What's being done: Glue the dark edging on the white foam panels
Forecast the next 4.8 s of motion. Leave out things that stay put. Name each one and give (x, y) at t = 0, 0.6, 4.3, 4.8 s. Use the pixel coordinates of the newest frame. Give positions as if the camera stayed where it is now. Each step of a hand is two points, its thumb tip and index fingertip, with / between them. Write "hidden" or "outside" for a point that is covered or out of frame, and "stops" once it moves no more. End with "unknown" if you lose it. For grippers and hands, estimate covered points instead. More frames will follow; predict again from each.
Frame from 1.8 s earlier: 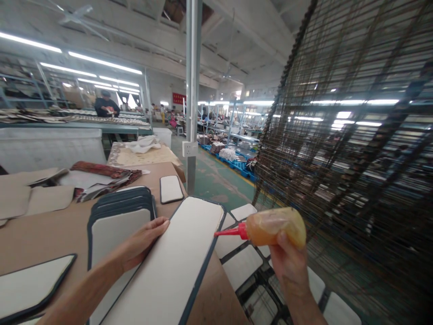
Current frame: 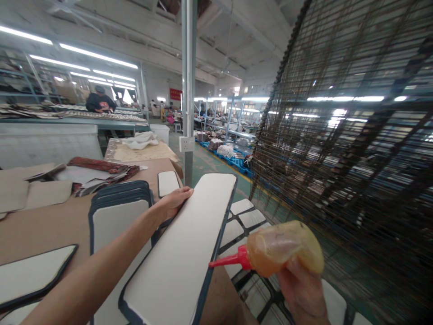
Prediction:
glue squeeze bottle with red nozzle: (277, 250) (281, 255) (347, 227) (352, 234)
long white foam panel with dark edging: (184, 248) (189, 233) (212, 241) (210, 242)
left hand: (199, 192)/(194, 195) (197, 181)/(200, 184) (227, 217)/(234, 213) unknown
right hand: (290, 251)/(292, 223) (290, 257)/(290, 226) (366, 229)/(353, 211) (374, 240)/(353, 211)

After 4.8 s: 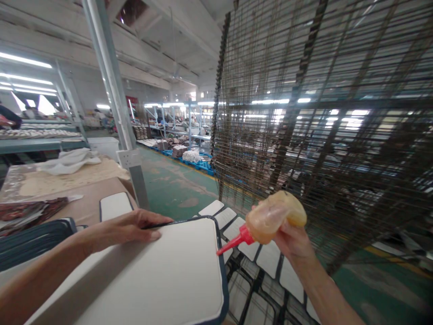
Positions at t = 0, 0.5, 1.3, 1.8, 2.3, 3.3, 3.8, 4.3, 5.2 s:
glue squeeze bottle with red nozzle: (272, 218) (276, 226) (277, 231) (279, 229) (262, 225) (227, 240) (212, 254) (205, 273) (212, 212)
long white foam panel with dark edging: (143, 278) (140, 280) (137, 273) (152, 256) (156, 259) (137, 272) (135, 271) (135, 258) (152, 254)
right hand: (281, 219)/(273, 195) (286, 227)/(272, 197) (288, 232)/(279, 204) (285, 230)/(294, 210) (268, 224)/(278, 209) (229, 239)/(244, 214) (214, 253)/(225, 232) (208, 277)/(219, 246) (216, 211)/(226, 200)

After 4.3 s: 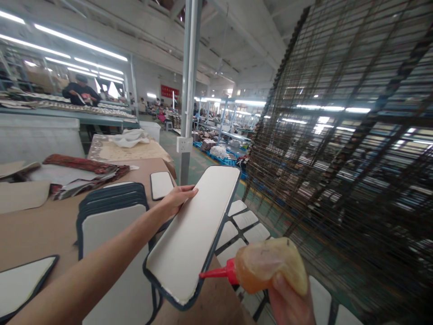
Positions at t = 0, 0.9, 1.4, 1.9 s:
glue squeeze bottle with red nozzle: (266, 266) (276, 213) (251, 251) (238, 251)
long white foam panel with dark edging: (195, 231) (210, 233) (205, 229) (203, 231)
left hand: (199, 191)/(203, 189) (213, 211)/(207, 197) (207, 207)/(196, 192) (205, 210)/(197, 196)
right hand: (274, 271)/(278, 246) (284, 214)/(289, 205) (260, 251)/(263, 230) (247, 249)/(252, 228)

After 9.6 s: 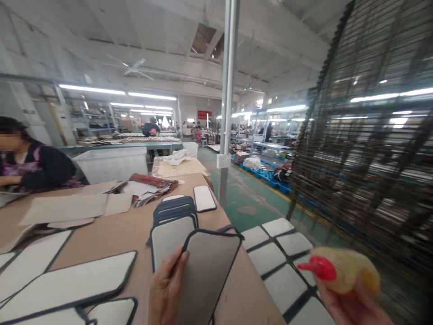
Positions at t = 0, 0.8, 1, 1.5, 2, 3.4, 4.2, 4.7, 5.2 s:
glue squeeze bottle with red nozzle: (342, 272) (382, 266) (381, 266) (395, 277) (380, 261) (366, 286) (362, 279) (345, 255) (321, 244)
long white foam panel with dark edging: (200, 280) (207, 301) (210, 308) (204, 307) hidden (207, 318) (208, 296) (222, 287) (227, 292)
left hand: (186, 254)/(187, 247) outside outside (291, 319)/outside unknown
right hand: (355, 261)/(342, 252) (418, 274)/(354, 217) (423, 277)/(352, 218) outside/(362, 219) (405, 275)/(368, 223) (382, 294)/(348, 238) (381, 289)/(365, 242) (355, 258)/(358, 234) (332, 247)/(331, 227)

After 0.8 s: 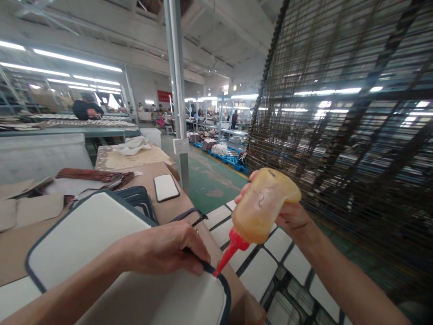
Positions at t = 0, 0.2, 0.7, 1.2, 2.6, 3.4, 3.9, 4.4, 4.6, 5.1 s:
glue squeeze bottle with red nozzle: (260, 208) (262, 209) (271, 214) (267, 206) (263, 226) (263, 222) (258, 209) (245, 205) (238, 211) (232, 219)
long white foam panel with dark edging: (129, 275) (131, 280) (121, 281) hidden (139, 290) (148, 272) (165, 261) (171, 264) (167, 270) (160, 281)
left hand: (203, 272)/(209, 286) (205, 276)/(213, 285) (205, 263)/(207, 269) unknown
right hand: (273, 207)/(254, 178) (276, 208)/(254, 180) (284, 212)/(263, 180) (275, 211)/(267, 182) (268, 228)/(260, 197) (269, 225)/(269, 197) (262, 209)/(268, 193) (250, 205)/(254, 192) (242, 210)/(246, 195) (235, 219)/(238, 206)

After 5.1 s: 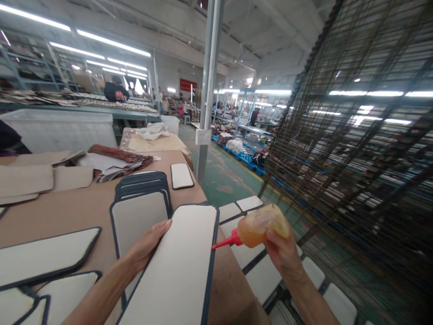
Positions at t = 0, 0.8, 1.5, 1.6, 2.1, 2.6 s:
glue squeeze bottle with red nozzle: (260, 227) (259, 232) (268, 243) (270, 246) (272, 255) (273, 256)
long white foam panel with dark edging: (177, 273) (172, 279) (171, 279) (171, 278) (170, 275) (169, 272)
left hand: (179, 224)/(179, 229) (181, 220)/(178, 224) (182, 211)/(180, 214) (183, 209)/(183, 211) unknown
right hand: (266, 227)/(268, 213) (266, 233)/(268, 218) (277, 244)/(278, 220) (280, 249)/(278, 223) (284, 257)/(279, 236) (286, 259)/(277, 226)

